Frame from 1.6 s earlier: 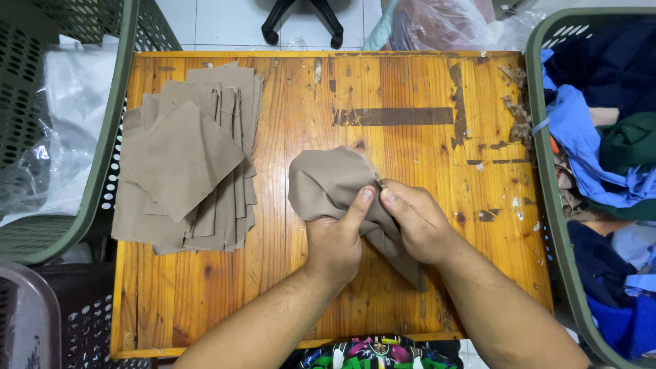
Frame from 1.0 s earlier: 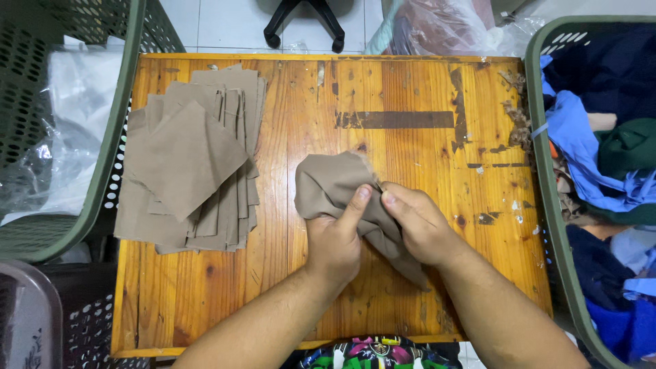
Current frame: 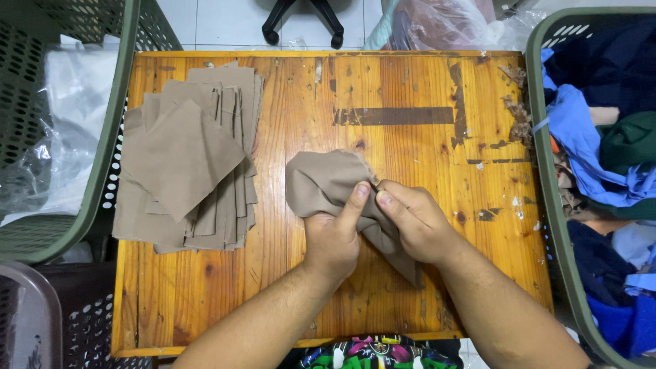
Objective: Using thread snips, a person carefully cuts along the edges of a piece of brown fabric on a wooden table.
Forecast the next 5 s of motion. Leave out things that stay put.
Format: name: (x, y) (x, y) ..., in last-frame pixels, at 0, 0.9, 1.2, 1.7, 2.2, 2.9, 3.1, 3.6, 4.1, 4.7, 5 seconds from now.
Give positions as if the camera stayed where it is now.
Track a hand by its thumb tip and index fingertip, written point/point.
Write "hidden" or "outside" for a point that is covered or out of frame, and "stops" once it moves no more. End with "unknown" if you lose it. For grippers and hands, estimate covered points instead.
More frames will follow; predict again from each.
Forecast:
brown fabric piece with frayed edge: (342, 193) (344, 194) (347, 195) (348, 196) (347, 190) (369, 206) (360, 200) stops
black thread snips: (375, 189) (377, 187) (380, 186) (380, 185) (385, 185) (422, 184) (412, 189) (386, 190) (384, 192) (389, 190) (384, 193)
left hand: (364, 189)/(354, 169) (365, 189)/(361, 183) (370, 195)/(364, 180) (369, 196)/(365, 181) (373, 202)/(361, 177) (364, 182)/(350, 154) (363, 178)/(342, 155) (361, 179)/(343, 157) (363, 183)/(337, 156) (361, 182)/(334, 160) (360, 183)/(334, 163)
right hand: (383, 192)/(381, 217) (387, 190)/(386, 218) (386, 189)/(388, 218) (388, 190)/(387, 218) (392, 186)/(388, 210) (392, 192)/(397, 191) (387, 197)/(387, 196) (394, 193)/(384, 218) (390, 191)/(379, 219) (402, 193)/(390, 196) (393, 196)/(387, 202)

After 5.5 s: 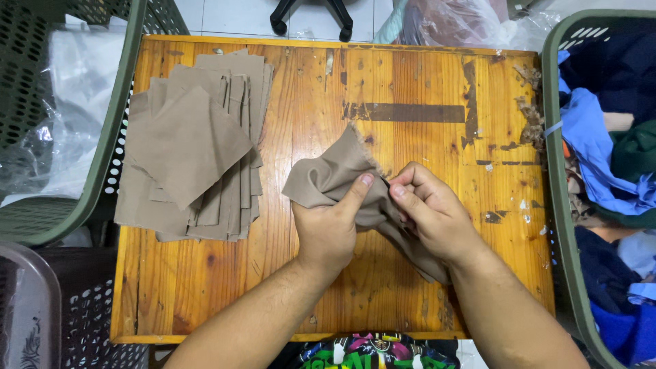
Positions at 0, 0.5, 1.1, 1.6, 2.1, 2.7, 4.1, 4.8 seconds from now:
left hand: (373, 179)/(349, 157) (377, 182)/(351, 159) (376, 182)/(349, 155) (375, 177)/(356, 152) (378, 180)/(359, 157) (383, 184)/(365, 166) (378, 178)/(358, 154) (364, 168)/(356, 160)

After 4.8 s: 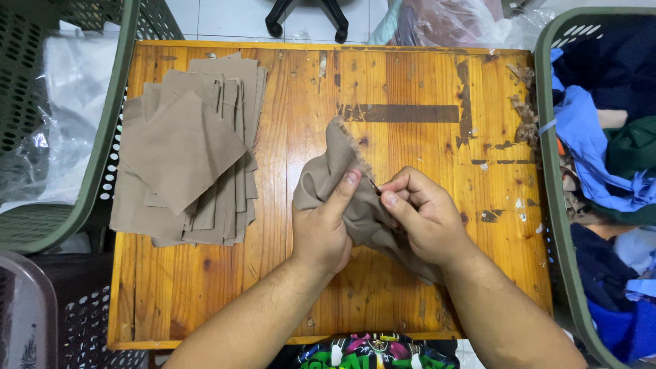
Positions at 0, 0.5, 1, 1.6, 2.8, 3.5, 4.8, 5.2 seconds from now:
brown fabric piece with frayed edge: (359, 203) (359, 205) (362, 207) (344, 183) stops
left hand: (356, 171)/(348, 163) (357, 169)/(351, 154) (361, 180)/(350, 156) (362, 182)/(353, 158) (368, 183)/(364, 167) (356, 184)/(347, 160) (363, 190)/(355, 166) (362, 191)/(357, 168)

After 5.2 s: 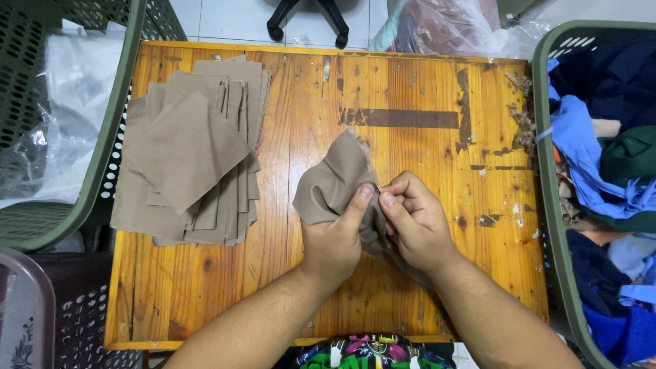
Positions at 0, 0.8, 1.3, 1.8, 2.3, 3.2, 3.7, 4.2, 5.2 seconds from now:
black thread snips: (379, 191) (379, 190) (384, 188) (415, 197) (380, 197) (380, 193) stops
left hand: (366, 192)/(360, 169) (370, 191)/(360, 167) (358, 183)/(350, 159) (350, 176)/(344, 151) (359, 183)/(361, 161) (363, 189)/(365, 169) (363, 182)/(362, 165) (365, 183)/(373, 184) (367, 183)/(371, 176)
right hand: (386, 195)/(380, 196) (386, 195)/(378, 195) (397, 193)/(383, 192) (428, 190)/(395, 197) (390, 201)/(381, 224) stops

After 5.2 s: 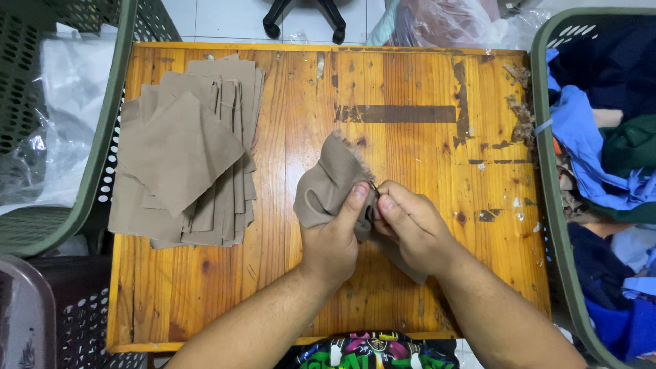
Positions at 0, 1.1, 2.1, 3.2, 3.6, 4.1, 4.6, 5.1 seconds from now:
brown fabric piece with frayed edge: (342, 187) (348, 189) (353, 191) (359, 193) (359, 193) (361, 193) (365, 196) (366, 197)
black thread snips: (375, 190) (381, 188) (386, 188) (389, 188) (391, 185) (392, 187) (399, 184) (399, 185)
left hand: (360, 182)/(364, 174) (370, 189)/(376, 192) (379, 194)/(377, 196) (384, 197)/(385, 207) (387, 197)/(388, 207) (387, 198)/(390, 208) (394, 203)/(394, 201) (398, 206)/(389, 181)
right hand: (384, 196)/(374, 221) (387, 193)/(377, 221) (392, 192)/(379, 215) (396, 193)/(384, 218) (396, 191)/(384, 218) (399, 194)/(386, 219) (404, 189)/(389, 215) (404, 189)/(390, 217)

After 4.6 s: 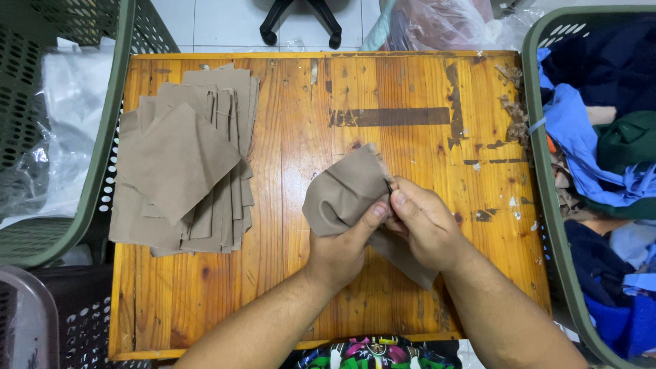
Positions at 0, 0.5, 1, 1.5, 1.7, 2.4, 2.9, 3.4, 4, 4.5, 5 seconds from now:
brown fabric piece with frayed edge: (357, 199) (359, 200) (363, 196) (364, 226) (360, 225) (360, 225) (361, 227) (363, 223) (363, 225) (363, 228) (363, 222)
black thread snips: (391, 187) (391, 188) (394, 187) (380, 206) (380, 199) (376, 198) (375, 200) (376, 196) (378, 199) (376, 202) (379, 196)
left hand: (385, 206)/(385, 204) (390, 208)/(382, 184) (266, 189)/(294, 125) (361, 204)/(364, 163) (359, 200)/(349, 196) (369, 202)/(359, 210) (374, 202)/(369, 206) (360, 199)/(355, 199) (364, 200)/(363, 203) (370, 201)/(373, 202) (363, 188)/(368, 194)
right hand: (395, 192)/(382, 217) (396, 192)/(383, 219) (400, 192)/(392, 218) (388, 209)/(384, 230) (388, 205)/(384, 226) (382, 206)/(377, 222) (380, 207)/(378, 221) (384, 203)/(380, 224) (386, 207)/(377, 223) (382, 206)/(377, 225) (387, 203)/(384, 227)

